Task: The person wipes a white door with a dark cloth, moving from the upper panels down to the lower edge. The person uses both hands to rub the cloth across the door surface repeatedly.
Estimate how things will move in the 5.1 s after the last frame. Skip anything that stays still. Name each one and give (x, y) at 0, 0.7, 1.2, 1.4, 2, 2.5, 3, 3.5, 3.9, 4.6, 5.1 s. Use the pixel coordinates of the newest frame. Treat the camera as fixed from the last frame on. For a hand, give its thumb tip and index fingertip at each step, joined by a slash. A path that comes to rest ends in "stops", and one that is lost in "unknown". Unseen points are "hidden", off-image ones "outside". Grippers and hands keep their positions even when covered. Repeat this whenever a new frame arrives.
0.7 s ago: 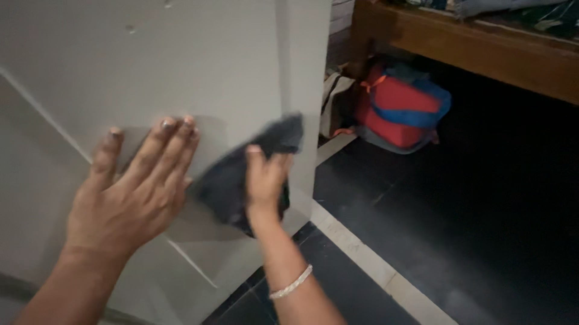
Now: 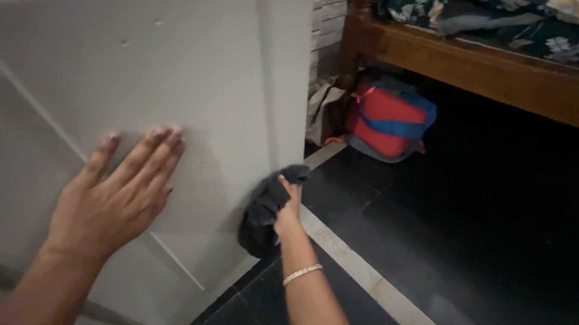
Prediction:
dark grey cloth: (270, 208) (233, 108) (174, 69) (250, 42) (259, 70) (259, 60) (290, 67) (285, 105) (284, 96) (278, 175) (260, 204)
left hand: (172, 185)/(178, 141) (69, 31)/outside (73, 37)/outside (80, 42)/outside (62, 36)/outside (175, 48)/outside (224, 48)/outside (231, 51)/outside (241, 52)/outside (260, 175)/(277, 138) (259, 177)/(273, 139)
right hand: (280, 174)/(280, 173) (210, 86)/(244, 47) (148, 57)/outside outside (247, 32)/(272, 16) (259, 25)/outside (286, 34)/(302, 5) (276, 72)/(308, 40) (275, 65)/(299, 39) (278, 155)/(297, 131) (278, 184)/(278, 185)

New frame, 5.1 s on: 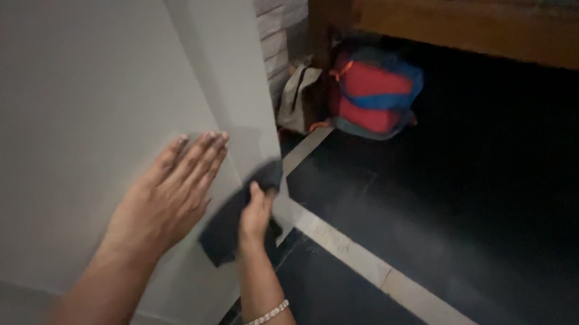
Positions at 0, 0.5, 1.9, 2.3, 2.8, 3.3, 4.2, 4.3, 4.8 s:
dark grey cloth: (241, 213) (248, 231) (256, 233) (200, 233) (189, 296) (216, 278) (242, 287) (226, 306) (253, 261)
left hand: (211, 203)/(224, 147) (157, 260)/(177, 195) (206, 238)/(221, 189) (133, 286)/(148, 235) (134, 292)/(146, 241) (103, 314)/(119, 260) (191, 311)/(213, 269) (196, 308)/(216, 265) (199, 305)/(215, 262)
right hand: (257, 187)/(259, 186) (263, 201)/(261, 203) (271, 199)/(268, 201) (171, 227)/(203, 195) (192, 270)/(214, 252) (224, 252)/(233, 247) (259, 258)/(244, 258) (245, 272)/(228, 269) (263, 236)/(260, 242)

